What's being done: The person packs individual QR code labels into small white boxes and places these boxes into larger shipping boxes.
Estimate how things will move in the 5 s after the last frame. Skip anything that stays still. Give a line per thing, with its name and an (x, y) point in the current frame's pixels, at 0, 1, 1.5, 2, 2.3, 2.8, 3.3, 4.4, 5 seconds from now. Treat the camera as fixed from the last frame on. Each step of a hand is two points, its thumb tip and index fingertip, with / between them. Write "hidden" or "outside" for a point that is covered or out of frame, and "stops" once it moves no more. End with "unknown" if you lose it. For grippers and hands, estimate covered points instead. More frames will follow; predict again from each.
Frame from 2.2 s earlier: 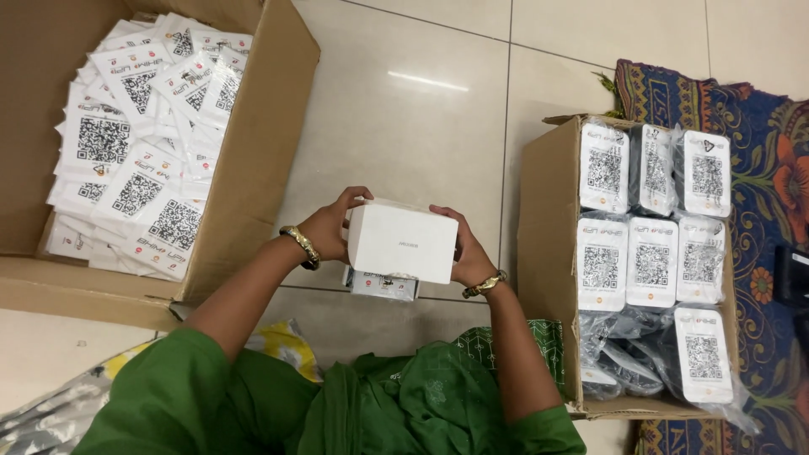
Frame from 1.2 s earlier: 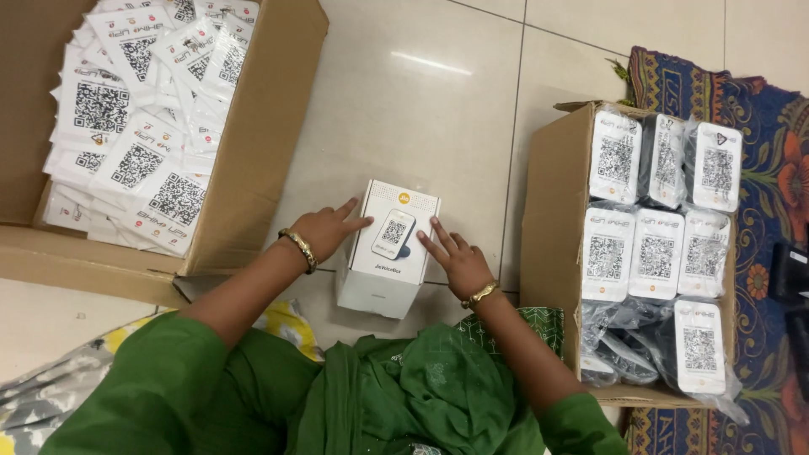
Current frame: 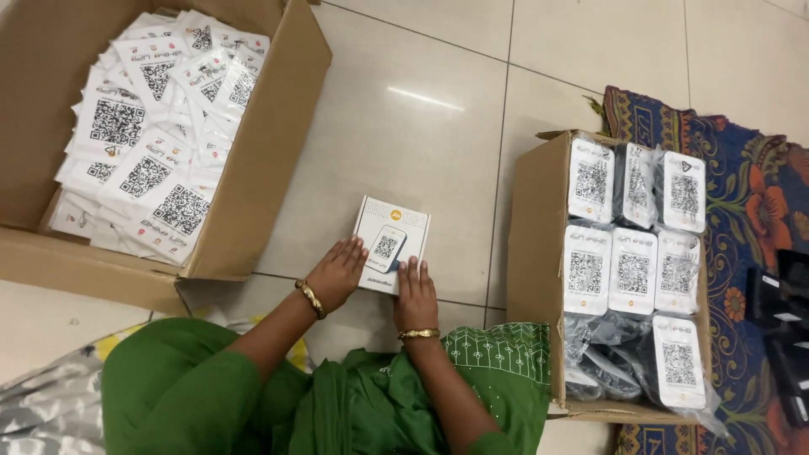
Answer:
white product box: (387, 246) (402, 181) (399, 162) (409, 135) (420, 32) outside stops
white product box: hidden hidden hidden hidden hidden hidden outside outside (133, 291)
left hand: (349, 271)/(363, 246) (355, 277)/(374, 267) (356, 273)/(375, 261) (365, 259)/(383, 247) (373, 204)/(391, 192) (357, 159)/(378, 135) (180, 276)/(170, 245) outside (97, 220)/(116, 164)
right hand: (395, 296)/(406, 261) (400, 288)/(391, 272) (401, 281)/(391, 266) (405, 267)/(397, 253) (419, 210)/(410, 197) (450, 180)/(442, 155) (243, 217)/(234, 181) (78, 450)/(51, 420) (272, 233)/(281, 155)

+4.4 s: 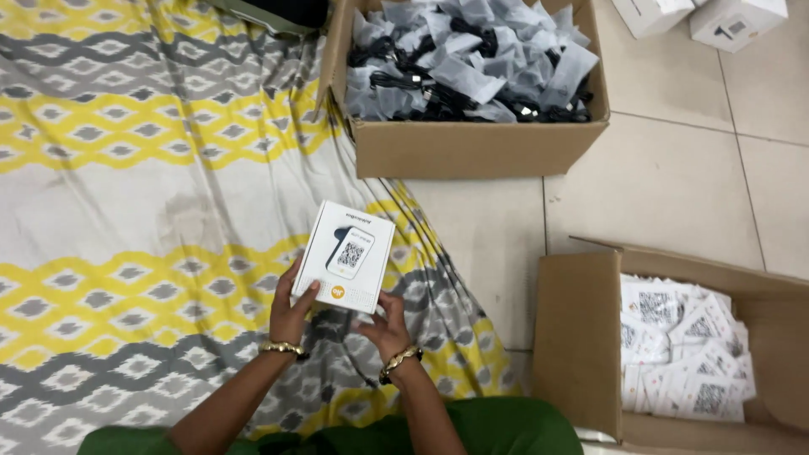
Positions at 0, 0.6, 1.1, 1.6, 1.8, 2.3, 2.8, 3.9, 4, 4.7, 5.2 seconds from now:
white product box: (344, 257) outside outside outside outside outside outside outside stops
left hand: (317, 287)/(300, 261) (627, 408)/(675, 415) outside outside outside outside outside outside outside outside outside
right hand: (355, 324)/(374, 295) outside outside outside outside outside outside outside outside outside outside

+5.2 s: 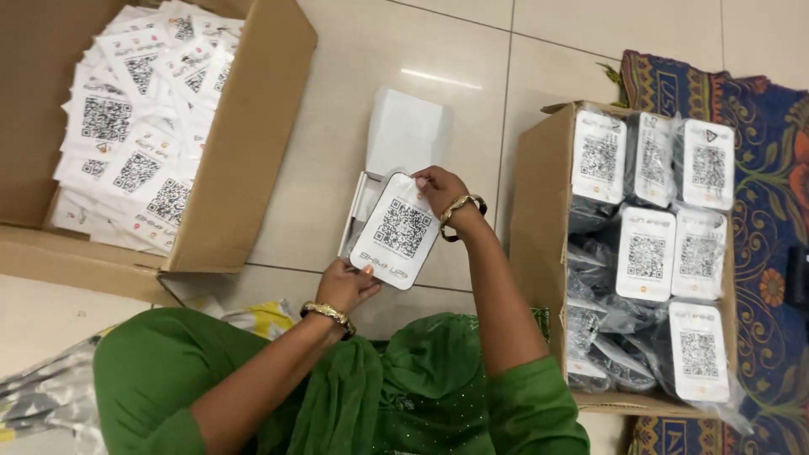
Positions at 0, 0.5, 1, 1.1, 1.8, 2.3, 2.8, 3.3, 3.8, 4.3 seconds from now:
plastic-wrapped QR code device: (401, 230) (387, 220) (388, 226) (389, 225) (388, 228) (387, 229) (397, 225) (416, 207) stops
QR code label in plastic sleeve: (167, 203) (167, 203) (167, 203) (167, 203) (167, 203) (167, 203) (167, 203) (167, 203) (130, 175) (201, 154)
left hand: (370, 267)/(366, 265) (366, 255)/(358, 256) (356, 270)/(375, 190) (355, 269)/(376, 183) (382, 219)/(371, 165) (342, 260)/(385, 200) (349, 256)/(374, 196) (150, 151)/(150, 146) (142, 170)/(144, 159) (241, 174)/(219, 140)
right hand: (418, 177)/(415, 177) (388, 180)/(386, 177) (394, 275)/(413, 194) (397, 274)/(415, 189) (402, 220)/(425, 194) (397, 270)/(404, 213) (400, 274)/(414, 213) (184, 135)/(184, 125) (174, 150)/(201, 148) (301, 176)/(307, 165)

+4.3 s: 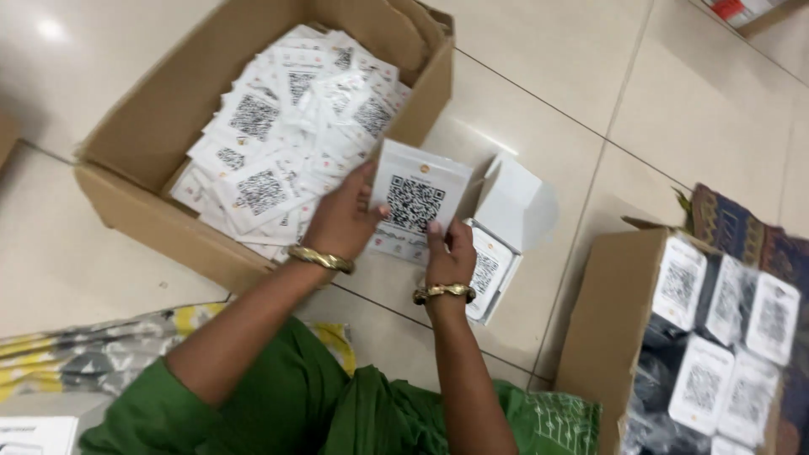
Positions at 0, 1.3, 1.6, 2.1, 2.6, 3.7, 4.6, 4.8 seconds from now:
white product box: (488, 263) (488, 263) (488, 263) (485, 277) (491, 285) (489, 301) (473, 306) (476, 311)
QR code label in plastic sleeve: (415, 203) (506, 291) (515, 290) (515, 290) (515, 290) hidden hidden hidden
left hand: (385, 209)/(374, 172) (451, 329)/(447, 268) (459, 220)/(434, 206) (487, 196)/(478, 189) (460, 286)/(473, 228) (408, 289)/(462, 267) (417, 338)/(417, 301) (418, 340)/(416, 309)
right hand: (432, 225)/(437, 214) (476, 297)/(486, 286) (545, 233)/(528, 244) (555, 255)/(558, 226) (508, 315)/(528, 273) (509, 333)/(504, 289) (453, 349)/(473, 321) (452, 351)/(475, 321)

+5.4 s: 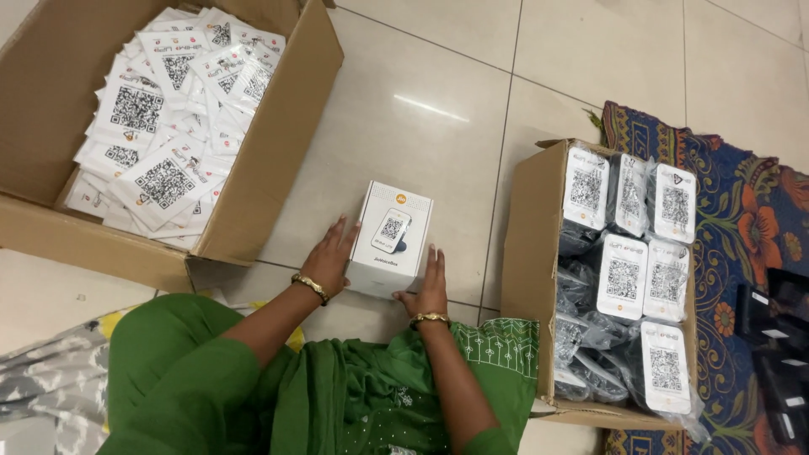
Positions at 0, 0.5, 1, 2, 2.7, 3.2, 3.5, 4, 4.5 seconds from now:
white product box: (389, 238) (388, 238) (388, 244) outside outside outside outside hidden hidden
white product box: (25, 439) (25, 439) (25, 439) (25, 439) outside outside outside (407, 221) (408, 256)
left hand: (346, 284)/(356, 222) (353, 263)/(369, 241) (352, 297)/(361, 284) (305, 219)/(307, 180) outside outside outside (382, 238)/(362, 210) (380, 256)/(365, 247)
right hand: (393, 296)/(432, 246) (405, 274)/(405, 248) (401, 295)/(394, 275) (350, 213)/(350, 197) outside outside (42, 304)/(59, 234) (417, 276)/(424, 265) (417, 295)/(412, 308)

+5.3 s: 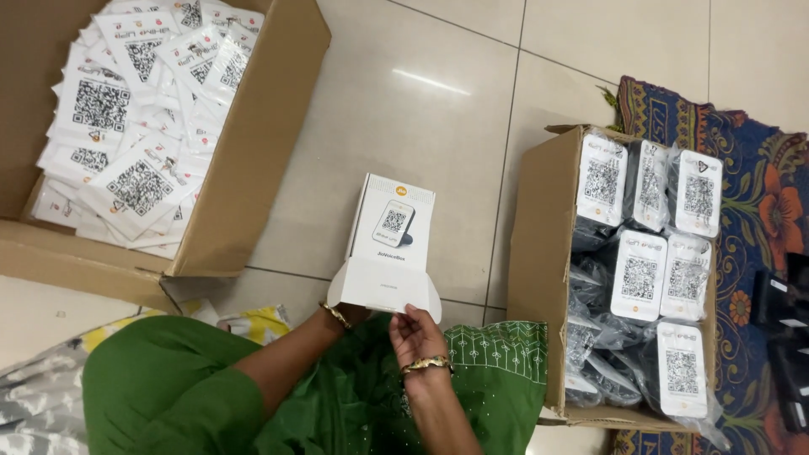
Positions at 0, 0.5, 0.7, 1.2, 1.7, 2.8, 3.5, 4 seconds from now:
white product box: (391, 240) (388, 221) (388, 220) (386, 222) (384, 216) stops
plastic-wrapped QR code device: (640, 276) (640, 276) (640, 276) (640, 276) (640, 276) (633, 260) (463, 228) (381, 232)
left hand: (388, 290)/(393, 270) (375, 284)/(382, 271) (377, 283)/(381, 270) (381, 284)/(389, 246) (380, 284)/(389, 241) (663, 225)/(627, 203) (414, 265)/(409, 256) (368, 274)/(362, 275)
right hand: (413, 307)/(412, 307) (452, 110)/(464, 94) (417, 116)/(422, 99) (407, 159)/(403, 142) (405, 231)/(406, 208) (630, 312)/(625, 299) (503, 207)/(494, 181) (394, 203)/(382, 185)

